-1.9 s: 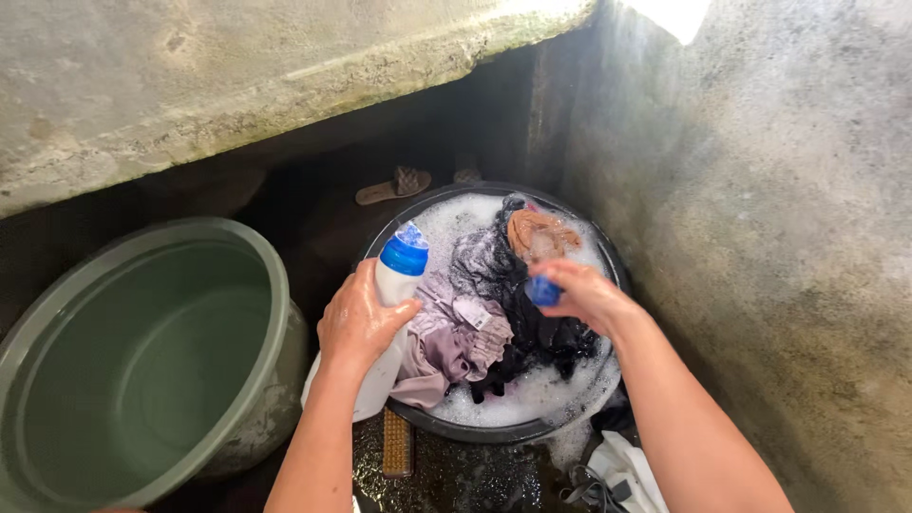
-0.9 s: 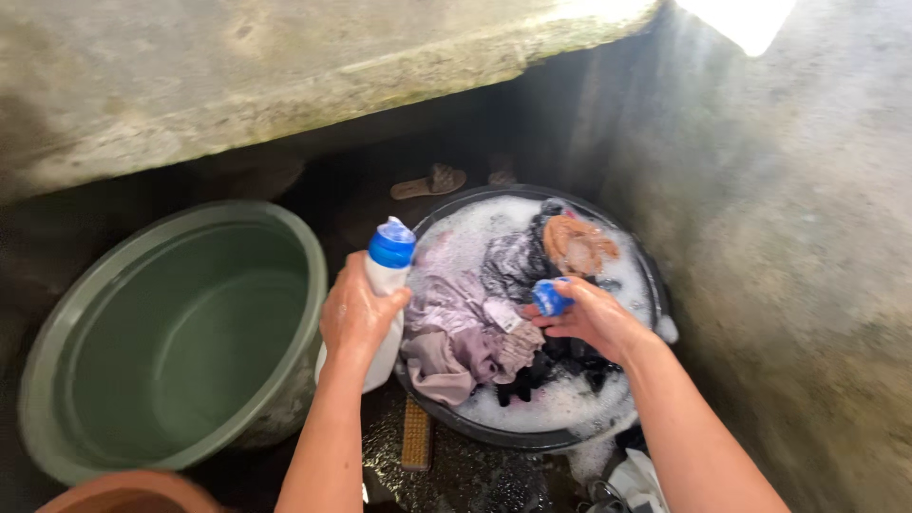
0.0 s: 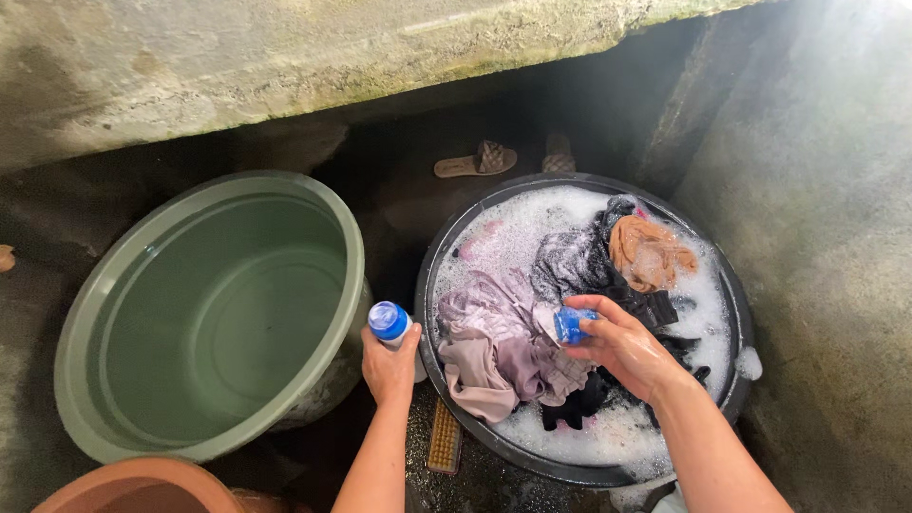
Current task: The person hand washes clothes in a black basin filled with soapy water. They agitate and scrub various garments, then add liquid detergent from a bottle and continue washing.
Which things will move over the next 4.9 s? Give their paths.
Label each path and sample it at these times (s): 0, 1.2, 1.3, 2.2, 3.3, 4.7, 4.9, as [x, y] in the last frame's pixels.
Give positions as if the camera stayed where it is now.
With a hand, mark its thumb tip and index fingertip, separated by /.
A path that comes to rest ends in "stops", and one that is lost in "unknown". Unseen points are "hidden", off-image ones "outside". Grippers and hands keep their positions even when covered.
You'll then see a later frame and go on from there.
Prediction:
white detergent bottle: [396, 342] [404, 368] stops
blue bottle cap: [574, 325] [584, 297] [578, 294] [568, 336] [547, 338] [509, 308] [512, 309]
left hand: [418, 326]/[381, 325] [480, 317]/[491, 326] [512, 302]/[529, 303] [549, 299]/[574, 325] [521, 302]/[519, 313] [485, 285]/[505, 312] [489, 286]/[504, 305]
right hand: [582, 322]/[566, 302] [568, 302]/[579, 270] [561, 301]/[575, 271] [586, 302]/[576, 307] [548, 329]/[550, 338] [596, 305]/[594, 328] [565, 349]/[574, 350]

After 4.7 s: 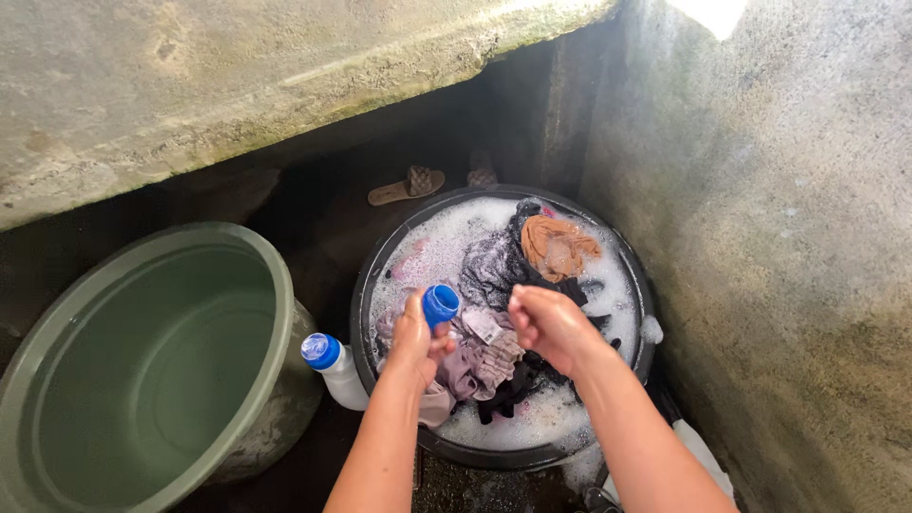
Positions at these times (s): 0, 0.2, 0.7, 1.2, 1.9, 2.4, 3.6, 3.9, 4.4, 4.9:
white detergent bottle: [339, 373] [339, 373] [339, 373] [339, 373] [339, 373] [335, 351] [355, 246] [330, 240] stops
blue bottle cap: [439, 305] [441, 306] [299, 316] [309, 323] [321, 326] [317, 324] [329, 219] [312, 213] stops
large mauve garment: [470, 356] [470, 356] [470, 356] [470, 356] [470, 356] [438, 334] [463, 367] [467, 362] [475, 385] [464, 370]
left hand: [419, 289]/[442, 311] [424, 290]/[442, 305] [313, 316]/[289, 304] [324, 328]/[307, 307] [334, 339]/[320, 319] [361, 349]/[310, 346] [368, 242]/[324, 244] [424, 328]/[421, 319] [454, 361]/[445, 347] [448, 361]/[437, 349]
right hand: [516, 291]/[516, 311] [503, 337]/[512, 338] [520, 357]/[518, 359] [519, 357]/[518, 359] [518, 363]/[519, 362] [434, 387]/[427, 339] [488, 417]/[489, 418] [476, 387]/[476, 394] [463, 340]/[460, 334] [468, 351]/[465, 342]

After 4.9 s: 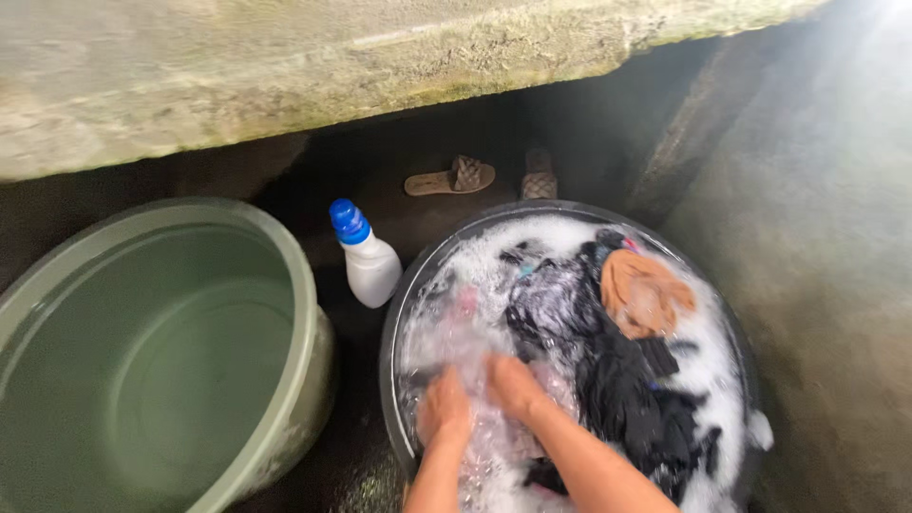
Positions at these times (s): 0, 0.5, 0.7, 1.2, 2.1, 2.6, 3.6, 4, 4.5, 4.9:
large mauve garment: [484, 413] [539, 296] [592, 236] [509, 360] [482, 376] [554, 403] [539, 435] stops
small lilac-pink garment: [463, 304] [463, 304] [463, 304] [463, 304] [463, 304] [462, 307] [459, 312] [461, 308] [485, 329] [475, 310]
left hand: [467, 398]/[455, 380] [539, 236]/[502, 215] [551, 163]/[507, 123] [430, 285]/[452, 257] [458, 410]/[449, 401] [456, 368]/[456, 360] [419, 316]/[423, 312] [456, 351]/[455, 344] [445, 339]/[447, 335] [408, 270]/[395, 276]
right hand: [488, 384]/[485, 371] [593, 232]/[574, 201] [698, 140]/[685, 112] [555, 337]/[577, 305] [510, 389]/[503, 382] [619, 388]/[614, 376] [466, 286]/[470, 283] [478, 364]/[475, 356] [490, 296]/[495, 293] [534, 265]/[544, 263]

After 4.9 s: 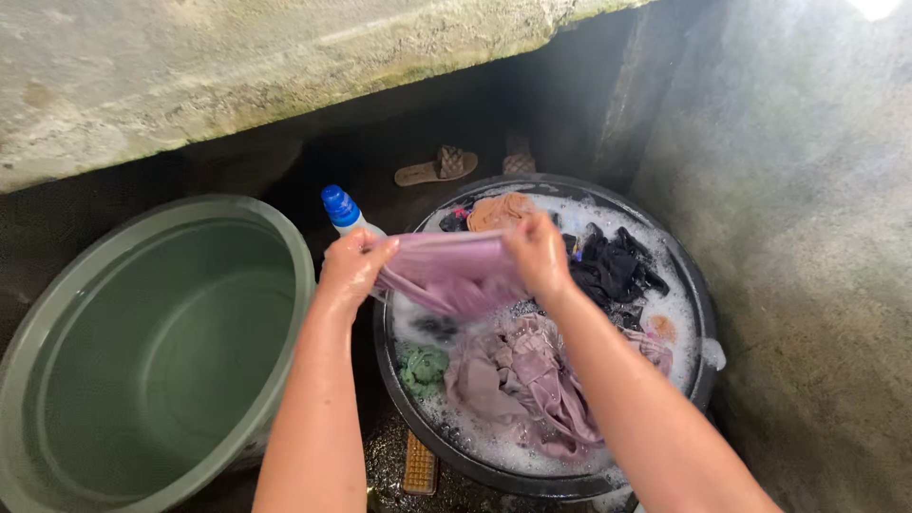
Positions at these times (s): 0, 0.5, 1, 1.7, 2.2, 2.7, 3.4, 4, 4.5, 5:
large mauve garment: [527, 385] [527, 385] [527, 385] [535, 394] [526, 422] [538, 397] [485, 363] [498, 409] [506, 409] [506, 409]
small lilac-pink garment: [453, 271] [469, 338] [439, 300] [423, 333] [423, 333] [423, 333] hidden hidden hidden hidden
orange-tan garment: [499, 214] [499, 214] [499, 214] [499, 214] [499, 214] [499, 214] [499, 214] [499, 214] [469, 298] [441, 303]
black garment: [596, 278] [596, 278] [596, 278] [596, 278] [551, 283] [548, 321] [498, 304] stops
magenta garment: [605, 362] [605, 362] [605, 362] [605, 362] [605, 362] [605, 362] [605, 362] [605, 362] [605, 362] [565, 325]
left hand: [395, 245]/[384, 254] [449, 340]/[448, 336] [398, 287]/[392, 285] [542, 298]/[534, 243] [527, 340]/[534, 320] [501, 344]/[483, 335] [469, 370]/[425, 312] [460, 406]/[446, 387] [537, 329]/[523, 303] [409, 265]/[408, 261]
right hand: [506, 233]/[515, 231] [480, 353]/[476, 350] [463, 296]/[457, 290] [550, 394]/[548, 363] [543, 373]/[541, 363] [547, 321]/[545, 324] [540, 310]/[552, 289] [578, 356]/[584, 351] [468, 285]/[478, 294] [576, 332]/[586, 312]

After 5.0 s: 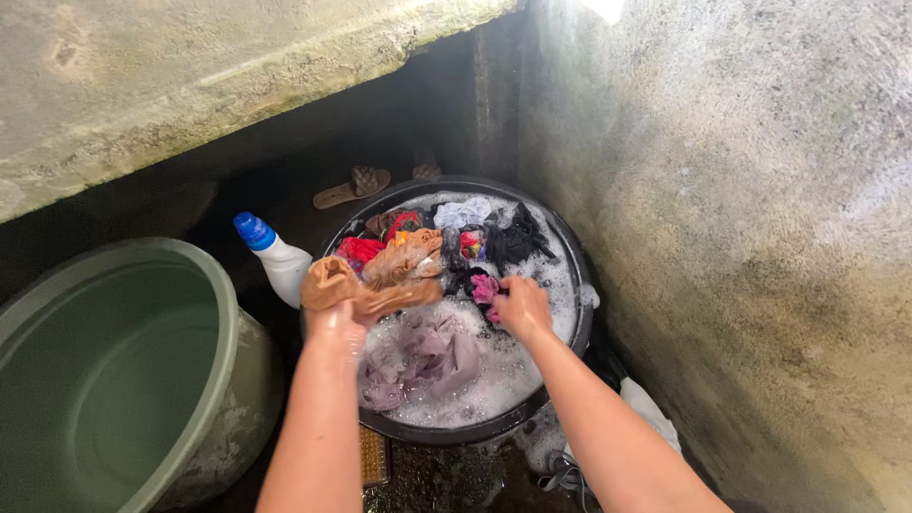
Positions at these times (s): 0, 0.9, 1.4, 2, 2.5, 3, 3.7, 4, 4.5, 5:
orange-tan garment: [368, 285] [388, 276] [388, 276] [388, 276] [402, 265] [406, 276] [383, 343] [380, 334] [385, 277] [383, 322]
black garment: [467, 285] [473, 291] [475, 316] [396, 254] [413, 289] stops
large black garment: [519, 238] [519, 238] [519, 238] [513, 248] [509, 256] [517, 271] [491, 270] [485, 268] [451, 253] [465, 273]
magenta garment: [487, 294] [477, 323] [483, 294] [493, 237] [503, 324] [503, 324] [503, 324] [503, 324] [503, 324] hidden
red and blue multicolored garment: [472, 244] [472, 244] [472, 244] [472, 244] [472, 244] [468, 276] [459, 248] [454, 231] [435, 169] [489, 321]
left hand: [342, 263]/[342, 260] [452, 312]/[449, 291] [461, 355]/[456, 344] [357, 245]/[364, 237] [373, 288]/[371, 267] [451, 291]/[435, 255] [455, 322]/[450, 311] [449, 326]/[444, 316] [372, 208]/[364, 215] [371, 288]/[357, 301]
right hand: [498, 297]/[505, 280] [484, 337]/[477, 329] [486, 368]/[482, 362] [525, 239]/[505, 224] [519, 263]/[513, 238] [484, 311]/[482, 287] [488, 337]/[488, 328] [478, 322]/[479, 317] [470, 206]/[492, 183] [500, 299]/[500, 286]

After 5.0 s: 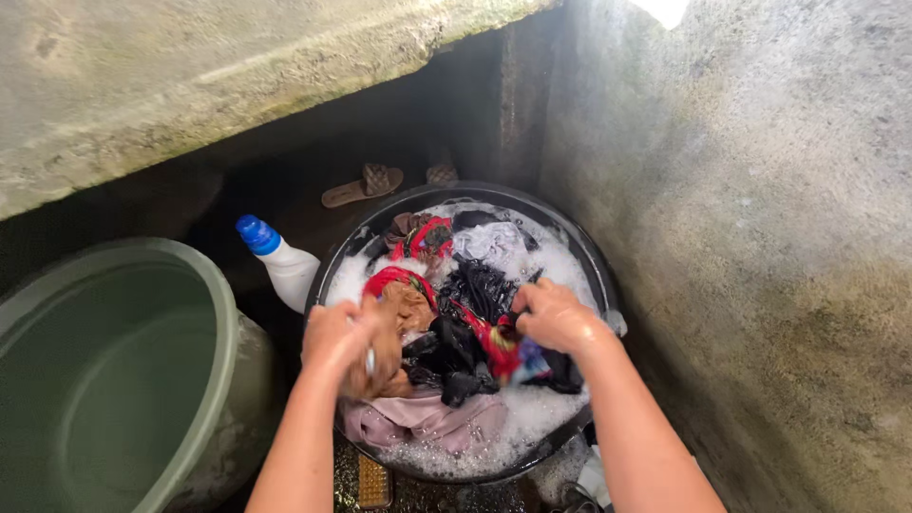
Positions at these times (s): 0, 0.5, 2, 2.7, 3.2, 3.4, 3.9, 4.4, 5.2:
orange-tan garment: [388, 339] [406, 352] hidden hidden hidden hidden hidden hidden hidden
large black garment: [482, 296] [488, 275] [488, 275] [488, 275] [442, 315] [440, 319] [525, 332] [513, 308] [536, 348]
green garment: hidden hidden [467, 254] [467, 298] [411, 343] [410, 370] [438, 382] [460, 368] [459, 413]
pale blue-white garment: [492, 244] [492, 244] [458, 305] [470, 323] hidden hidden hidden hidden hidden
red patterned garment: [399, 282] [399, 282] [399, 237] [381, 319] hidden hidden hidden hidden [389, 378]
dark brown garment: [408, 231] [408, 231] [396, 223] [402, 267] [366, 361] [365, 386] [386, 366] [376, 383] hidden
red and blue multicolored garment: [506, 352] hidden hidden hidden [533, 305] [533, 305] hidden hidden hidden
left hand: [376, 303]/[360, 315] [426, 391]/[404, 363] [446, 258]/[442, 239] [447, 303]/[448, 290] [416, 422]/[428, 400] [420, 465]/[431, 440] [414, 351]/[370, 317] [470, 394]/[449, 316] [439, 347]/[437, 336]
right hand: [517, 323]/[518, 307] [509, 374]/[507, 369] [469, 368]/[477, 332] [486, 351]/[487, 343] [456, 292]/[472, 256] [447, 336]/[449, 299] [563, 301]/[554, 289] [479, 352]/[485, 303] [463, 313]/[495, 275]

